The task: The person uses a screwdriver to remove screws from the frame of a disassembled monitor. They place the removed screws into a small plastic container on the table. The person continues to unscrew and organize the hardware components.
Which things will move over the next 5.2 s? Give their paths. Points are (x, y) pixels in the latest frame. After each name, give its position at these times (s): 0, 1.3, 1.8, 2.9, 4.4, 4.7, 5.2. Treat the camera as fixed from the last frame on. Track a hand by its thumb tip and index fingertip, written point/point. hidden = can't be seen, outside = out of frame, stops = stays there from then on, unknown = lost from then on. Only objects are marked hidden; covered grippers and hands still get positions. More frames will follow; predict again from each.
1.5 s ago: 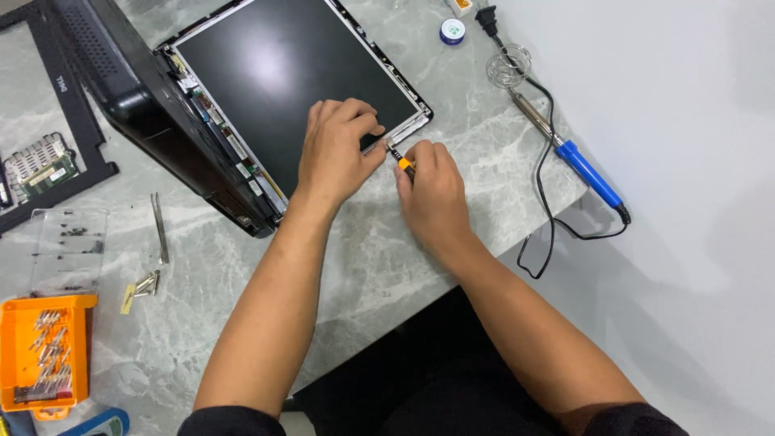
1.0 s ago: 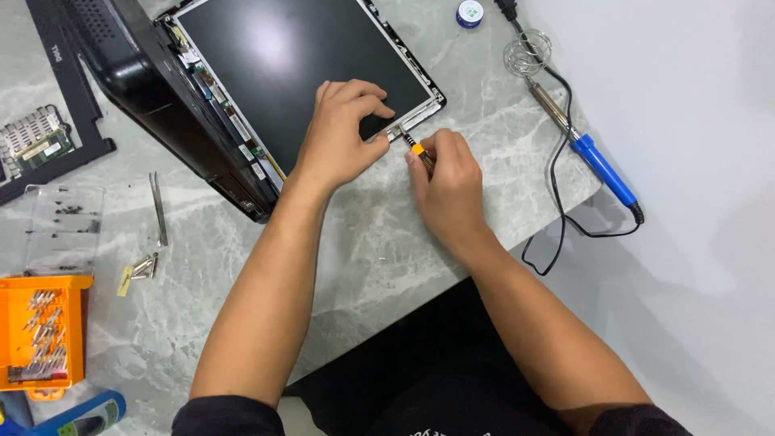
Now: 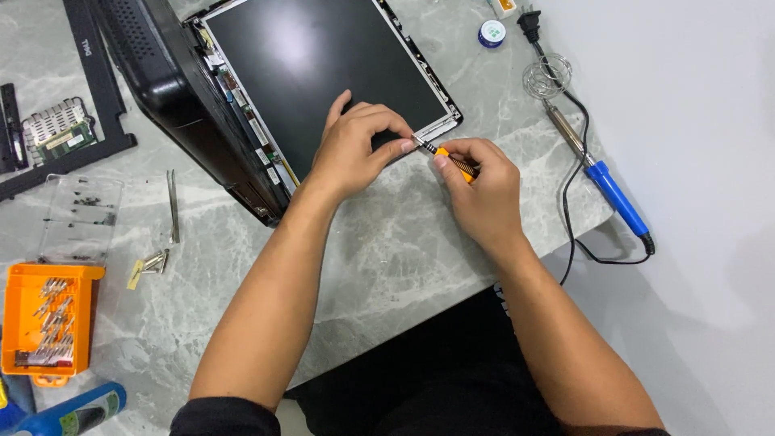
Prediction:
orange and black screwdriver: (442, 153) (442, 154) (441, 152) (441, 153) (378, 210) (381, 206) (414, 202)
left hand: (414, 143)/(411, 139) (412, 141)/(413, 141) (411, 141)/(414, 138) (412, 142)/(415, 136) (337, 207)/(341, 182) (335, 207)/(339, 180) (377, 184)/(377, 159)
right hand: (437, 156)/(442, 149) (441, 149)/(442, 142) (436, 152)/(441, 143) (438, 153)/(442, 142) (372, 216)/(383, 211) (377, 210)/(385, 204) (422, 200)/(413, 196)

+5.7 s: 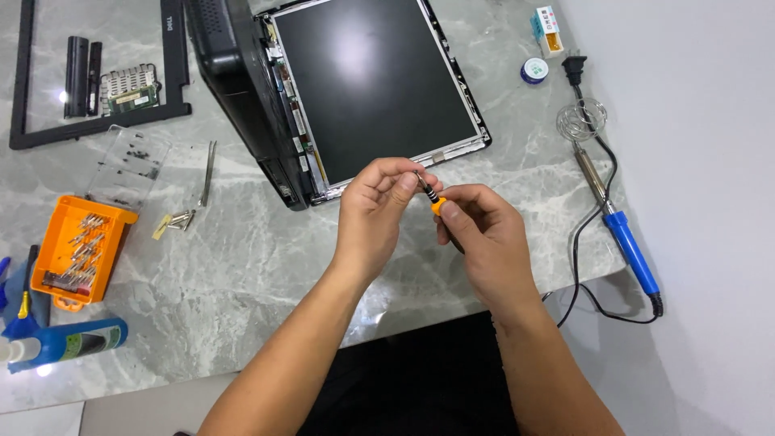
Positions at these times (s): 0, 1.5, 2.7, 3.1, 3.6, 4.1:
orange and black screwdriver: (438, 206) (454, 210) (459, 211) (464, 208) (474, 182) (460, 178)
left hand: (414, 174)/(422, 165) (420, 177)/(429, 173) (423, 182)/(431, 174) (413, 175)/(419, 158) (429, 178)/(427, 137) (424, 171)/(428, 142)
right hand: (445, 204)/(439, 198) (447, 208)/(461, 199) (457, 208)/(455, 211) (462, 206)/(467, 205) (470, 185)/(479, 173) (458, 184)/(460, 172)

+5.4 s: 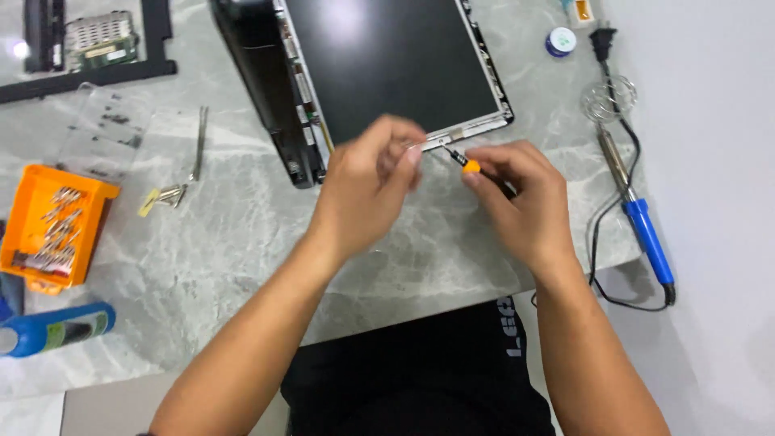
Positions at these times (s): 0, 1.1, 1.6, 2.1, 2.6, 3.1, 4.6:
orange and black screwdriver: (471, 167) (322, 228) (269, 232) (281, 227) (290, 227) (286, 224) (282, 223)
left hand: (414, 152)/(427, 140) (203, 220)/(202, 216) (185, 211)/(189, 212) (64, 154)/(84, 132) (114, 138)/(114, 150) (124, 165)/(138, 170) (150, 154)/(143, 155)
right hand: (465, 172)/(469, 149) (327, 231)/(317, 219) (271, 237)/(263, 232) (286, 230)/(274, 223) (290, 226)/(287, 224) (291, 225)/(280, 220) (285, 224)/(278, 219)

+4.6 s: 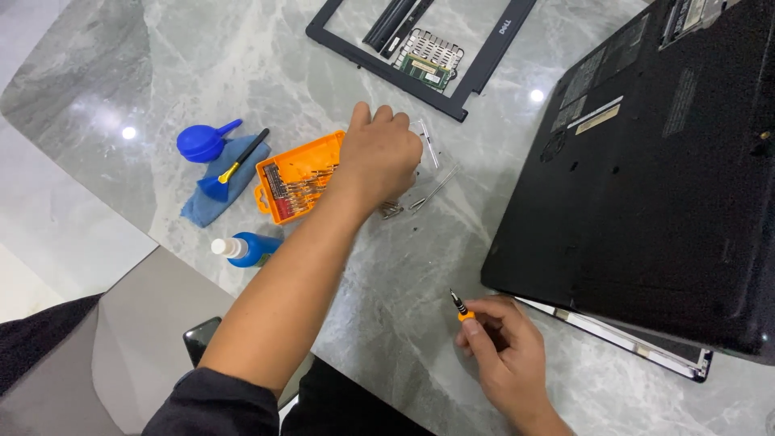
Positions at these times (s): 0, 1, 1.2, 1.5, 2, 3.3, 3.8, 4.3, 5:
orange and black screwdriver: (466, 316) (467, 317) (472, 315) (489, 325) outside outside outside outside outside
left hand: (400, 168)/(395, 165) (399, 147)/(414, 131) (431, 155)/(435, 140) (428, 241)/(430, 224) outside/(573, 422) outside outside outside (737, 432)/(739, 392)
right hand: (471, 321)/(464, 308) (471, 321)/(466, 309) (476, 320)/(470, 298) (496, 331)/(490, 309) outside outside outside outside outside

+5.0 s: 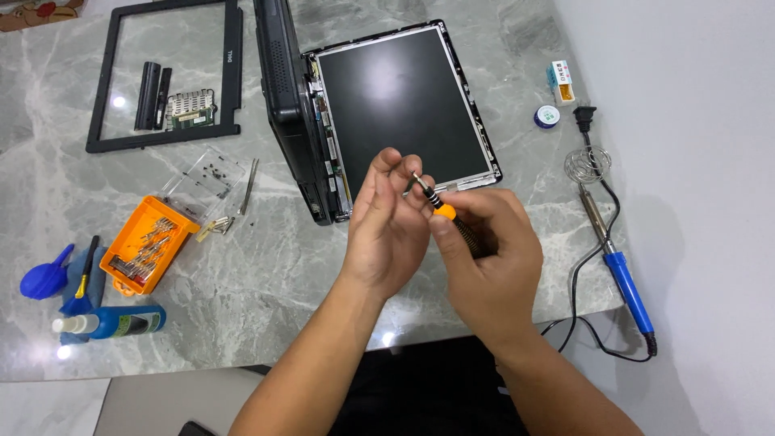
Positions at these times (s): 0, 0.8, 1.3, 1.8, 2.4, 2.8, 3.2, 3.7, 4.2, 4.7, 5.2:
orange and black screwdriver: (444, 212) (463, 213) (454, 209) (451, 206) (452, 205) (455, 205) (457, 210) (459, 210) (460, 209) (462, 209) (468, 202)
tiny metal screw: (413, 173) (452, 190) (446, 190) (443, 188) hidden hidden hidden hidden hidden hidden hidden
left hand: (381, 178)/(393, 159) (437, 190)/(448, 174) (437, 191)/(443, 174) (437, 189)/(441, 178) (444, 189)/(447, 176) (445, 189)/(446, 179) (442, 188)/(447, 180) (446, 185)/(446, 179) (445, 183)/(445, 181) (446, 183)/(446, 181) (447, 174)/(450, 172)
right hand: (438, 211)/(443, 192) (462, 212)/(461, 214) (453, 208)/(452, 213) (452, 206)/(449, 212) (454, 206)/(451, 211) (460, 207)/(457, 209) (456, 215)/(461, 211) (456, 210)/(462, 212) (457, 208)/(461, 215) (459, 207)/(463, 216) (462, 198)/(470, 208)

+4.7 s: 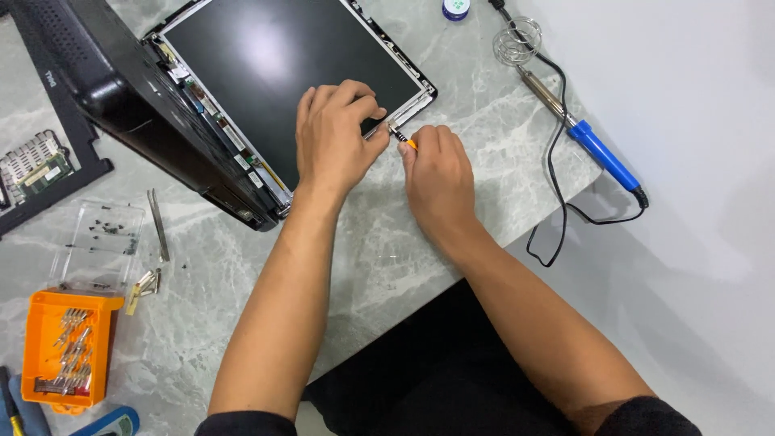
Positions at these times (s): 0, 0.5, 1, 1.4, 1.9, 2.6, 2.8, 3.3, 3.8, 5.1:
orange and black screwdriver: (411, 144) (413, 134) (415, 126) (415, 126) (411, 126) (415, 126) (414, 128) (422, 121) (423, 119) (429, 119)
left hand: (381, 123)/(380, 121) (378, 112)/(381, 109) (385, 113)/(382, 104) (383, 110)/(381, 103) (381, 113)/(383, 102) (383, 111)/(383, 102) (384, 113)/(383, 102) (390, 101)/(395, 94) (390, 98)/(387, 97) (398, 105)/(397, 104)
right hand: (407, 144)/(416, 152) (406, 132)/(418, 140) (407, 126)/(421, 133) (408, 125)/(421, 131) (406, 132)/(420, 130) (404, 128)/(420, 128) (404, 129)/(421, 127) (411, 120)/(424, 124) (409, 119)/(423, 111) (418, 120)/(420, 110)

